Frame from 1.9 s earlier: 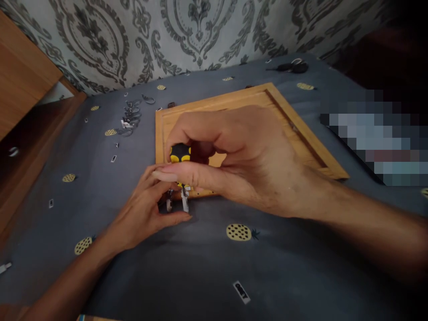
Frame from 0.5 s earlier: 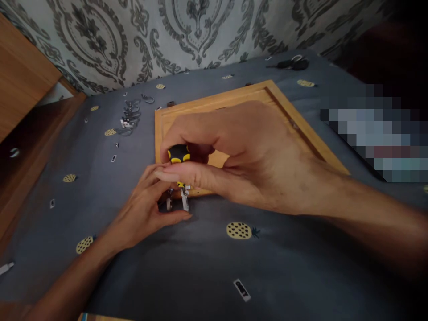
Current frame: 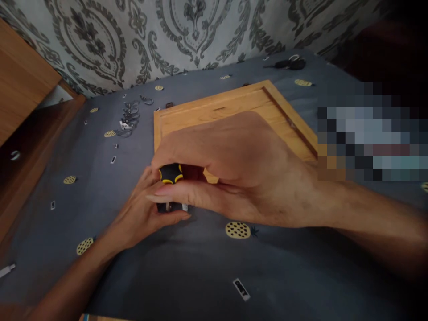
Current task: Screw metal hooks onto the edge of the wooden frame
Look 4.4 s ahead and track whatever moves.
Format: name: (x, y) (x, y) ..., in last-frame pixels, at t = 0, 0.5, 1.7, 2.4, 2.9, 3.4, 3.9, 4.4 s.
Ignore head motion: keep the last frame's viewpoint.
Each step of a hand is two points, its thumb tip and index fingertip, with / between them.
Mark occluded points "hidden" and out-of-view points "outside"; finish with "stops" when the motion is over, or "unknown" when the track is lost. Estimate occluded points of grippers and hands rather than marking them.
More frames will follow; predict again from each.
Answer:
yellow and black screwdriver: (172, 177) (174, 172) (175, 172) (175, 173) (171, 174) (180, 153) (181, 160) (179, 162)
left hand: (189, 208)/(175, 200) (186, 209)/(180, 188) (189, 209)/(184, 191) (190, 210)/(185, 192) (186, 210)/(179, 189) (188, 212)/(179, 196) stops
right hand: (143, 188)/(156, 184) (148, 181)/(171, 181) (153, 182)/(161, 188) (153, 181)/(157, 187) (150, 185)/(152, 187) (151, 132)/(159, 143) (146, 146)/(162, 157) unknown

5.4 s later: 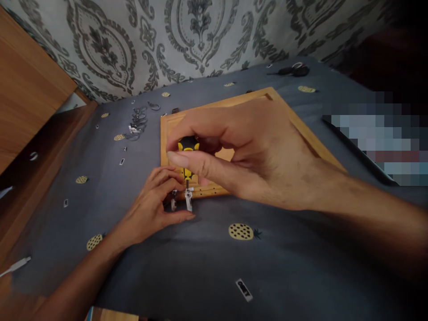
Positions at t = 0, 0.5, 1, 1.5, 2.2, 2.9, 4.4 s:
right hand: (156, 141)/(171, 162) (158, 152)/(171, 162) (166, 159)/(171, 166) (166, 163)/(168, 169) (165, 164)/(166, 167) (167, 160)/(169, 165) (163, 171)/(165, 172)

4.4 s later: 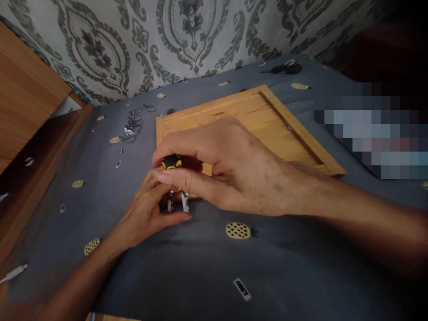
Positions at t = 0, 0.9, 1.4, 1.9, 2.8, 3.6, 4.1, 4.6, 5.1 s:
right hand: (153, 173)/(157, 175) (152, 175)/(159, 178) (152, 159)/(157, 164) (155, 160)/(163, 167) (152, 157)/(161, 164) (156, 164)/(162, 170) (155, 163)/(162, 169) (156, 169)/(163, 175) (156, 168)/(161, 172)

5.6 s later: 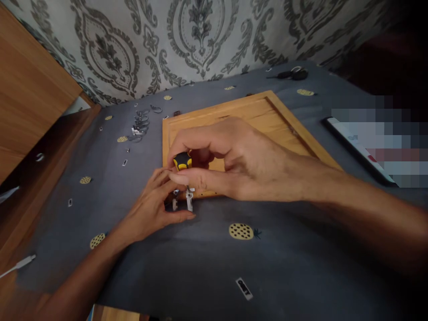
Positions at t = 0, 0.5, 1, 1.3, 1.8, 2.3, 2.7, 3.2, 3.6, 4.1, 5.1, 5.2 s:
yellow and black screwdriver: (184, 167) (185, 166) (183, 167) (184, 168) (183, 168) (188, 150) (185, 162) (184, 163) (183, 165) (183, 169) (179, 172) (179, 173)
right hand: (171, 173)/(178, 177) (172, 172)/(194, 171) (168, 177)/(174, 169) (175, 179)/(183, 183) (169, 176)/(195, 175) (165, 154)/(186, 157) (169, 167)/(188, 169) (171, 169)/(188, 168) (170, 171)/(190, 171) (175, 182)/(186, 186) (166, 178)/(194, 174) (168, 178)/(195, 177)

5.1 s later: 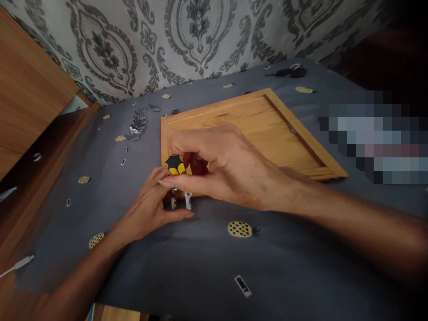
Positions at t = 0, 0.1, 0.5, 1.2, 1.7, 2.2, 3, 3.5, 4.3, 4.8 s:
yellow and black screwdriver: (177, 170) (177, 171) (177, 170) (185, 152) (182, 160) (180, 163) (181, 163) (182, 160) (179, 169) (178, 171)
left hand: (196, 209)/(181, 198) (196, 209)/(182, 198) (196, 210)/(181, 198) (193, 209)/(184, 195) (193, 209)/(183, 196) (193, 210)/(184, 195) (195, 211)/(184, 194) (175, 190)/(170, 178) (154, 173)/(156, 175) (189, 220)/(180, 186)
right hand: (163, 176)/(191, 172) (165, 176)/(193, 175) (165, 176)/(189, 178) (171, 153)/(195, 158) (167, 161)/(191, 166) (165, 167)/(196, 169) (169, 166)/(195, 169) (169, 163)/(189, 167) (165, 171)/(181, 173) (160, 173)/(180, 172)

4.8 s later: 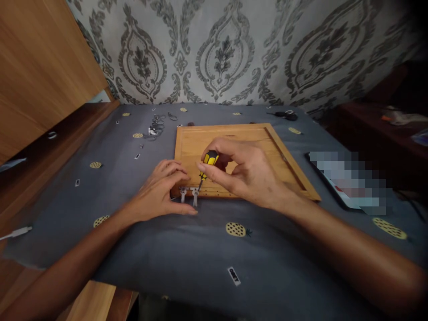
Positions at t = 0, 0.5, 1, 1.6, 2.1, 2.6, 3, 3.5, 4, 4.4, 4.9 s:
yellow and black screwdriver: (207, 166) (207, 165) (208, 165) (208, 164) (206, 167) (206, 167) (216, 157) (212, 161) (209, 163) stops
left hand: (197, 214)/(193, 184) (200, 211)/(196, 190) stops
right hand: (195, 165)/(207, 168) (197, 165)/(208, 169) (197, 164)/(209, 169) (197, 164)/(208, 169) (193, 167)/(208, 171) (189, 168)/(216, 171) (200, 156)/(222, 162) (199, 160)/(216, 166) (197, 161)/(213, 168) (197, 165)/(209, 170) (198, 165)/(207, 170)

